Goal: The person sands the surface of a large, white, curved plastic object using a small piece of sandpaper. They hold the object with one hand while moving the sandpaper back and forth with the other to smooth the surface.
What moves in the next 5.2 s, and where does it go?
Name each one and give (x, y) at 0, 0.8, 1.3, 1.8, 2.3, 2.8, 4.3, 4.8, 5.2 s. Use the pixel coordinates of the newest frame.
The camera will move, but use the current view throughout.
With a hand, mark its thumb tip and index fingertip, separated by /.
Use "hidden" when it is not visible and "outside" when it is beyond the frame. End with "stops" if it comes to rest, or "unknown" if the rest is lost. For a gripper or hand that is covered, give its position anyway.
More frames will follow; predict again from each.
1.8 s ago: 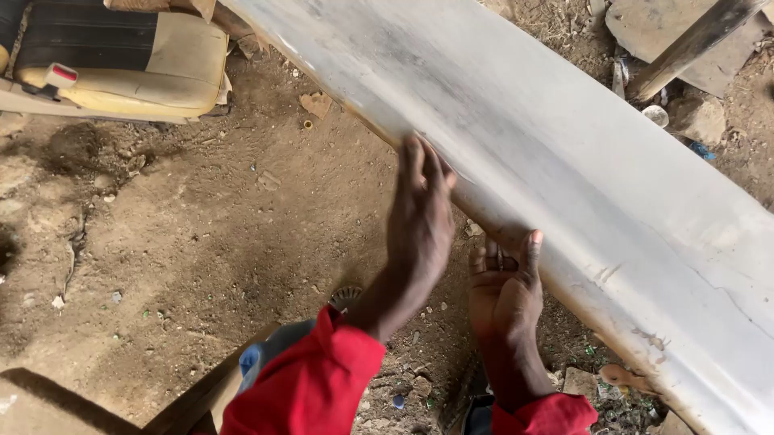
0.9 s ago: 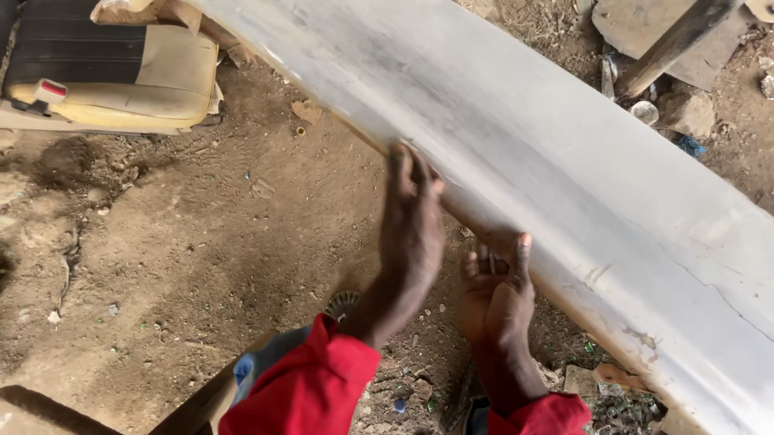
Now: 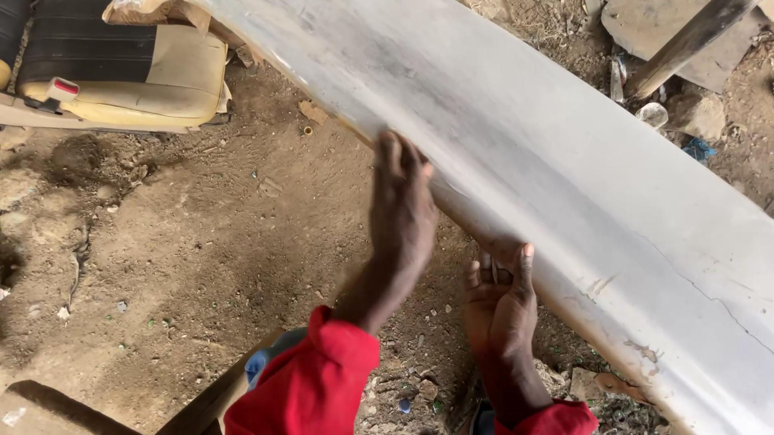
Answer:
small folded reddish-brown sandpaper: (414, 152) (396, 144) (403, 148) (425, 157) (411, 140) (419, 153) (396, 144) hidden hidden
left hand: (428, 166)/(404, 141) (408, 159)/(389, 133) (414, 161)/(393, 134) (437, 173)/(426, 139) (423, 154)/(410, 129) (433, 164)/(416, 134) (411, 159)/(387, 129) (439, 194)/(423, 153) (429, 178)/(403, 151)
right hand: (529, 249)/(512, 242) (517, 259)/(498, 249) (523, 251)/(504, 242) (529, 258)/(506, 243) (524, 255)/(503, 242) (524, 248)/(506, 242) (534, 256)/(512, 242) (545, 262)/(522, 237) (536, 257)/(518, 243)

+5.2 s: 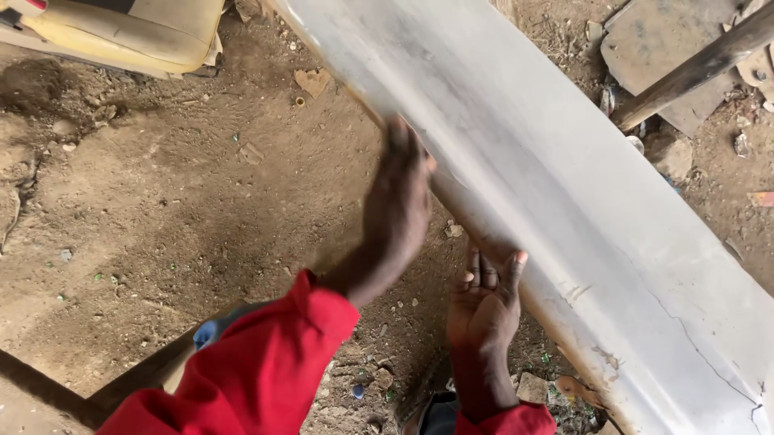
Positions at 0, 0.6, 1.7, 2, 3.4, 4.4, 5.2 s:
left hand: (431, 163)/(409, 130) (455, 166)/(433, 134) (394, 121)/(373, 91) (400, 126)/(393, 98) (379, 119)/(372, 74) (395, 125)/(380, 93) (403, 121)/(385, 83)

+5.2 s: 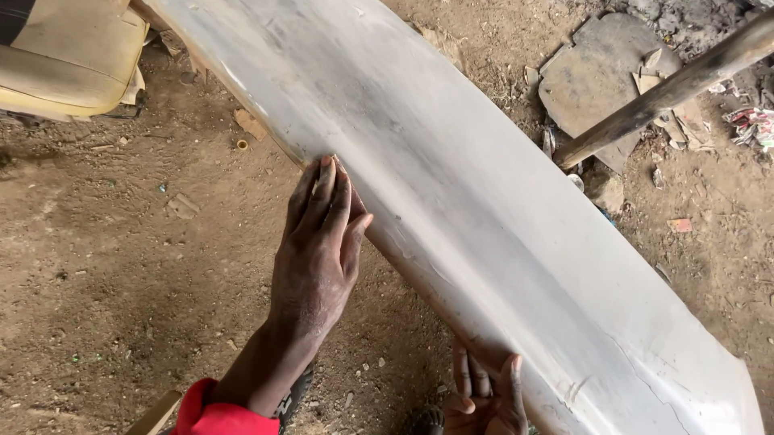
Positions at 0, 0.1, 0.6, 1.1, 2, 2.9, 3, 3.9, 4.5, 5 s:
small folded reddish-brown sandpaper: (352, 197) (351, 200) (350, 194) (363, 213) (350, 188) (345, 177) (356, 194) (388, 235) (412, 248) (407, 234)
left hand: (370, 218)/(347, 175) (368, 217)/(346, 176) (361, 206)/(338, 170) (384, 224)/(354, 188) (367, 201)/(343, 169) (364, 193)/(339, 159) (373, 203)/(350, 169) (406, 250)/(394, 242) (434, 261)/(408, 227) (425, 246)/(408, 233)
right hand: (513, 362)/(492, 339) (510, 360)/(488, 342) (505, 368)/(489, 347) (500, 367)/(484, 342) (496, 366)/(480, 350) (500, 367)/(483, 346) (502, 369)/(484, 348) (497, 372)/(481, 353) (503, 370)/(487, 345) (501, 366)/(485, 349)

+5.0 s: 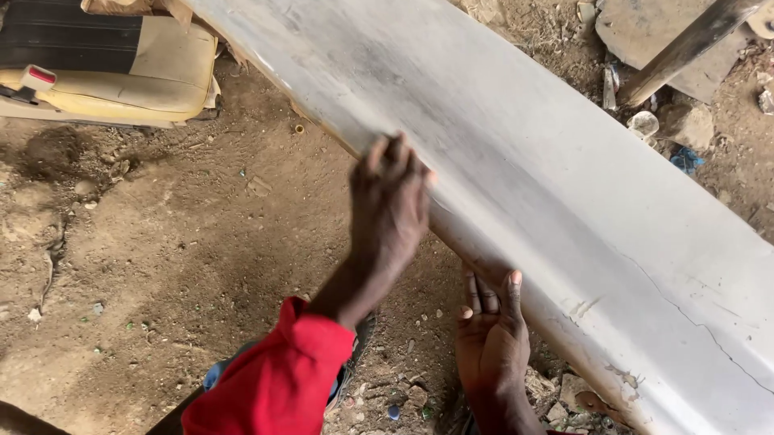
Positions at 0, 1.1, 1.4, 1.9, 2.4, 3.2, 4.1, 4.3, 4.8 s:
small folded reddish-brown sandpaper: (415, 163) (379, 138) (406, 161) hidden hidden (412, 166) (389, 143) (379, 144) (377, 156)
left hand: (430, 170)/(418, 164) (389, 148)/(379, 130) (419, 171)/(408, 150) (394, 147)/(385, 146) (393, 146)/(380, 127) (422, 176)/(409, 150) (391, 159)/(384, 133) (389, 152)/(369, 124) (391, 161)/(367, 135)

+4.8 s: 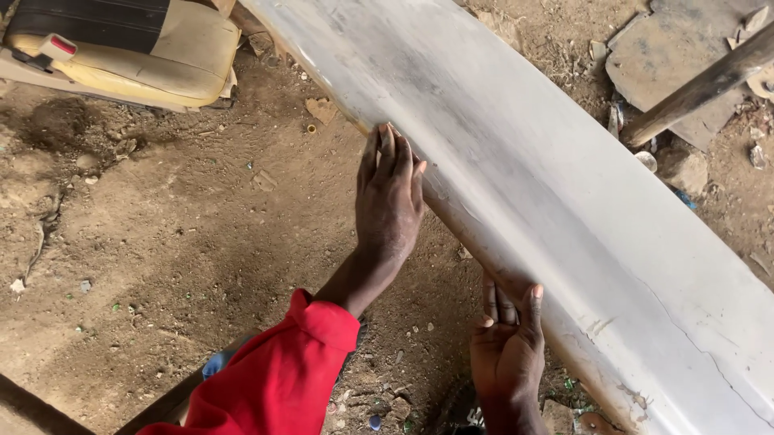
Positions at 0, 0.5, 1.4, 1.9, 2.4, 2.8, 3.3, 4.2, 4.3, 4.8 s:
small folded reddish-brown sandpaper: (410, 156) (422, 172) hidden hidden hidden hidden hidden hidden hidden hidden
left hand: (424, 163)/(403, 135) (431, 185)/(416, 153) (424, 154)/(408, 122) (410, 140)/(391, 110) (408, 152)/(391, 123) (409, 147)/(392, 119) (420, 180)/(410, 146) (416, 166)/(396, 135) (414, 154)/(391, 125) (387, 134)/(374, 103)

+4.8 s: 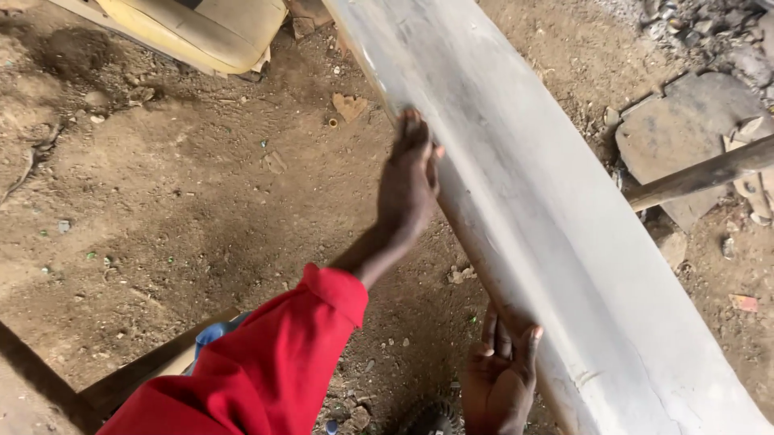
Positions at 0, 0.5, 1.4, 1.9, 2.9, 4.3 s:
left hand: (428, 149)/(422, 117) (437, 140)/(428, 115) (459, 164)/(444, 126) (425, 130)/(407, 96) (452, 188)/(436, 148) (430, 171)/(445, 172)

